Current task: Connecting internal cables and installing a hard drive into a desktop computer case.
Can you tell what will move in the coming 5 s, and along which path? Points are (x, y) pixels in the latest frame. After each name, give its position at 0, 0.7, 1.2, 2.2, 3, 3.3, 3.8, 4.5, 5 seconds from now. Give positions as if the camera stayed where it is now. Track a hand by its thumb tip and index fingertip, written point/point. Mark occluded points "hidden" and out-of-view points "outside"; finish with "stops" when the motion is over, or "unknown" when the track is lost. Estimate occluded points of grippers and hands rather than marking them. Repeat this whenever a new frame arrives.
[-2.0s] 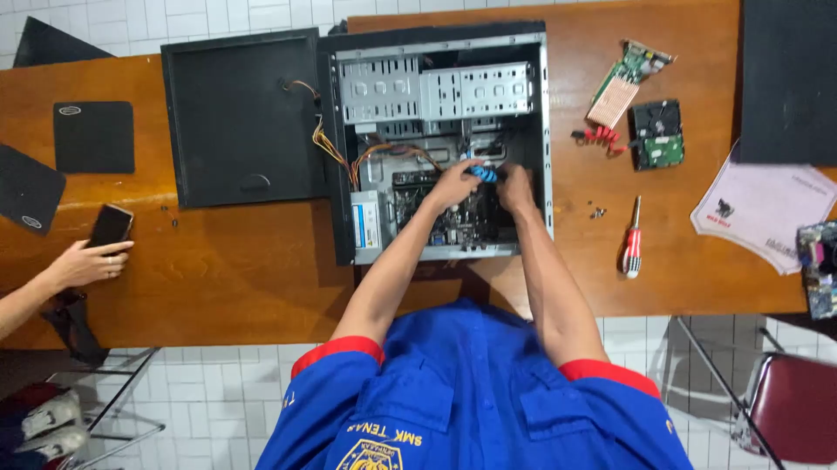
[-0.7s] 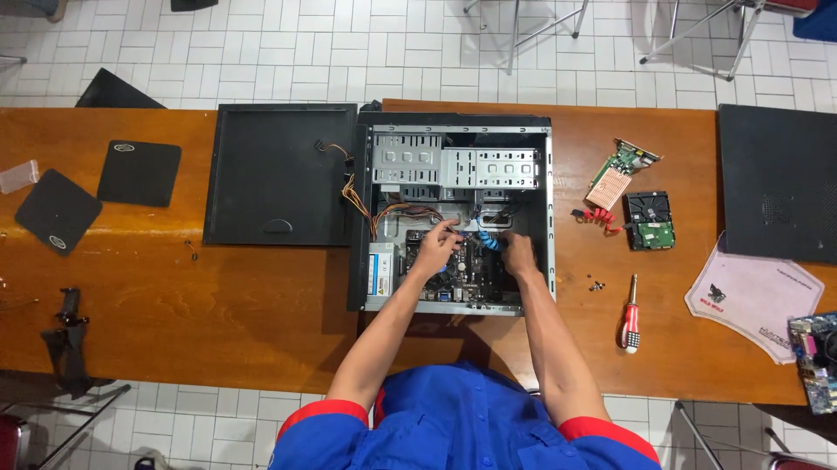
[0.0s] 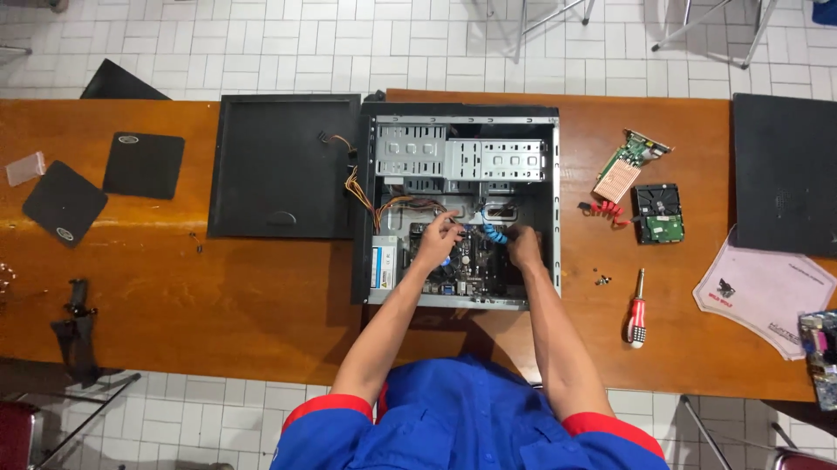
left hand: (455, 229)/(458, 212) (453, 228)/(456, 212) (453, 230)/(457, 214) (451, 227)/(457, 216) (451, 230)/(459, 221) (450, 231)/(458, 223) (400, 281)/(406, 276) (343, 192)/(348, 187) (346, 157)/(348, 159)
right hand: (507, 239)/(503, 228) (507, 240)/(503, 229) (508, 239)/(502, 230) (502, 241)/(503, 230) (481, 221)/(486, 219) (480, 218)/(486, 218) (497, 287)/(499, 284) (487, 300)/(493, 301) (485, 298)/(492, 300)

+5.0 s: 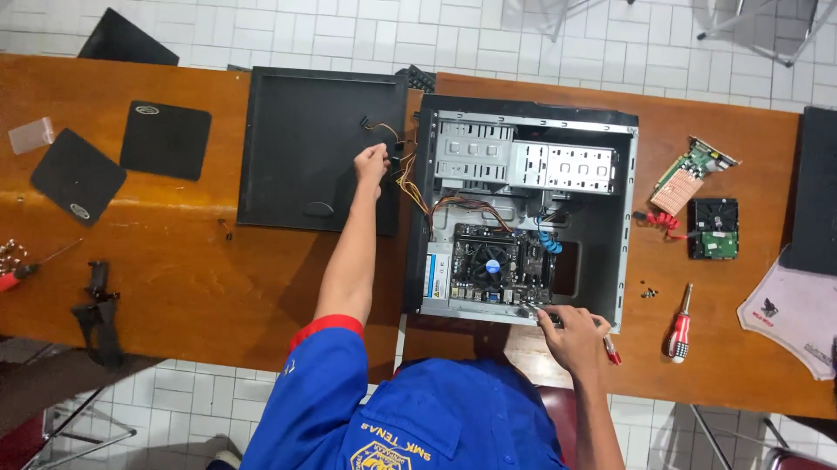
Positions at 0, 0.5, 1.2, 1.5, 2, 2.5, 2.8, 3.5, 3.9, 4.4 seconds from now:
multicolored power supply cable: (402, 159) (405, 163) (401, 161) (419, 191) (507, 272) (546, 293) (552, 287) (515, 272) (517, 249) (497, 236)
left hand: (385, 144)/(385, 145) (387, 123)/(391, 124) (363, 88)/(353, 86) (366, 103)/(374, 96) (545, 276)/(551, 266) (541, 287)/(537, 277) (540, 287)/(536, 276) (528, 280)/(533, 262) (541, 273)/(547, 251) (534, 269)/(535, 252)
right hand: (538, 312)/(543, 313) (537, 310)/(542, 312) (538, 310)/(543, 311) (540, 313)/(539, 318) (586, 272)/(575, 244) (614, 265)/(599, 246) (625, 267)/(622, 250) (594, 255)/(585, 247) (545, 265)/(550, 262) (536, 256)/(540, 261)

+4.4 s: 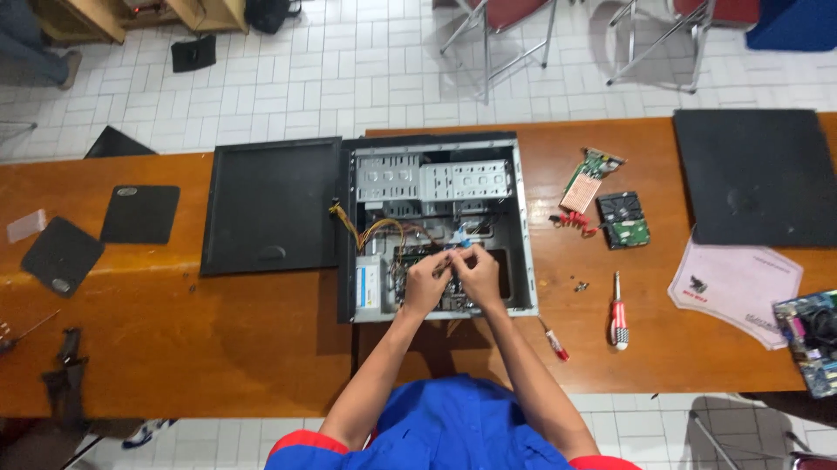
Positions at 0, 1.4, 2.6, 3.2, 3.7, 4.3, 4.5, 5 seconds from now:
left hand: (453, 265)/(452, 250) (446, 264)/(447, 253) (447, 249)/(443, 240) (455, 241)/(456, 237) (455, 238)/(455, 234) (454, 237)/(453, 234) (454, 236)/(445, 225) (456, 239)/(454, 233)
right hand: (450, 252)/(457, 257) (450, 264)/(448, 258) (464, 257)/(463, 254) (466, 247)/(469, 236) (459, 241)/(460, 232) stops

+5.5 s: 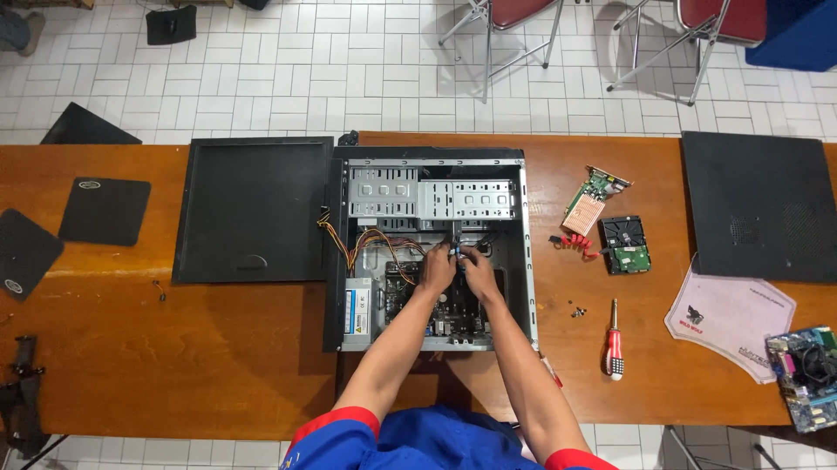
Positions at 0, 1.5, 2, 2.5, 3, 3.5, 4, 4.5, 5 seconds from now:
blue coiled SATA cable: (460, 256) (458, 249) hidden hidden hidden (462, 251) (456, 259) (463, 267) (470, 275)
left hand: (453, 255)/(449, 246) (451, 253)/(450, 246) (449, 253)/(449, 242) (450, 253)/(448, 239) (454, 264)/(451, 249) (378, 300)/(380, 285) (364, 313)/(369, 303) (386, 285)/(396, 268) (400, 246)/(406, 237)
right hand: (462, 257)/(459, 246) (457, 251)/(459, 248) (456, 249)/(459, 248) (455, 248)/(460, 247) (460, 247)/(460, 247) (457, 252)/(463, 247) (453, 257)/(456, 249) (436, 259)/(431, 260) (434, 250)/(438, 245)

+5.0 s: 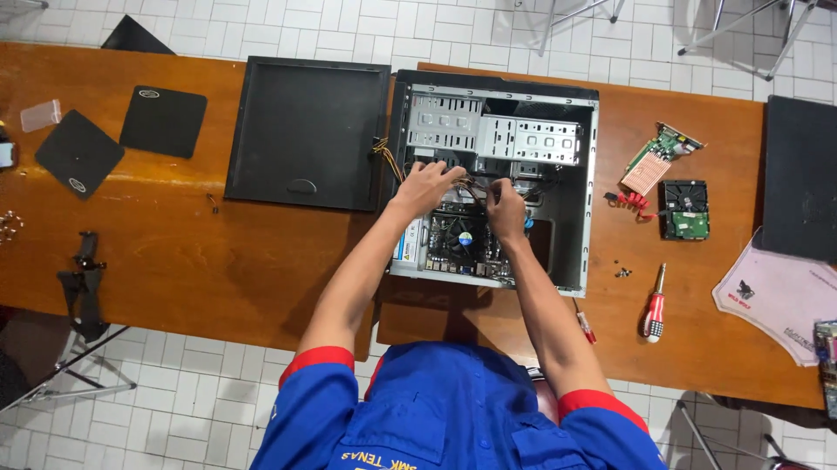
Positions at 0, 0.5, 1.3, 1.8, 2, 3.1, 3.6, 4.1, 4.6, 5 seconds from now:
multicolored power supply cable: (451, 181) (452, 182) (452, 186) (451, 187) (453, 180) (435, 175) stops
left hand: (452, 183)/(459, 173) (431, 177)/(452, 156) (438, 192)/(439, 182) (438, 191)/(432, 195) (449, 193)/(445, 190) (404, 233)/(388, 198) (423, 243)/(388, 194) (426, 246)/(391, 197) (426, 253)/(392, 198) (426, 253)/(392, 198)
right hand: (485, 191)/(490, 187) (480, 185)/(479, 183) (467, 206)/(470, 184) (465, 213)/(470, 187) (464, 212)/(471, 186) (494, 274)/(498, 274) (494, 275)/(500, 280) (495, 275)/(502, 286) stops

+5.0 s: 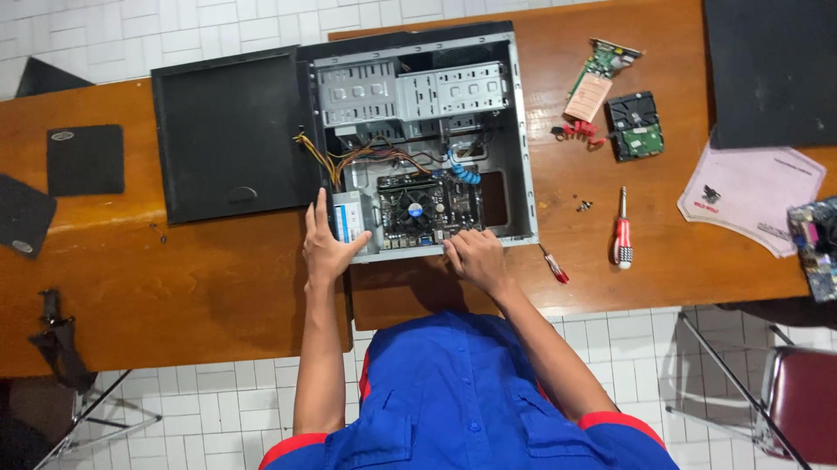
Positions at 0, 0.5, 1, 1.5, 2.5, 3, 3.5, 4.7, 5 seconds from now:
hard drive with green circuit board: (636, 125) (636, 125) (636, 125) (642, 125) (648, 118) (583, 125) (421, 192) (414, 194) (414, 199)
left hand: (369, 236)/(320, 188) (369, 235)/(322, 189) (372, 236)/(322, 191) (373, 236)/(325, 191) (369, 232)/(324, 191) (371, 231)/(325, 190) (422, 212)/(422, 193) (409, 201)/(401, 179) (398, 189)/(400, 190)
right hand: (445, 244)/(456, 252) (447, 243)/(457, 251) (600, 175)/(595, 176) (607, 112)/(616, 105) (633, 124)/(676, 133) (583, 138)/(575, 130) (421, 213)/(446, 175) (456, 196)/(451, 182) (457, 203)/(436, 199)

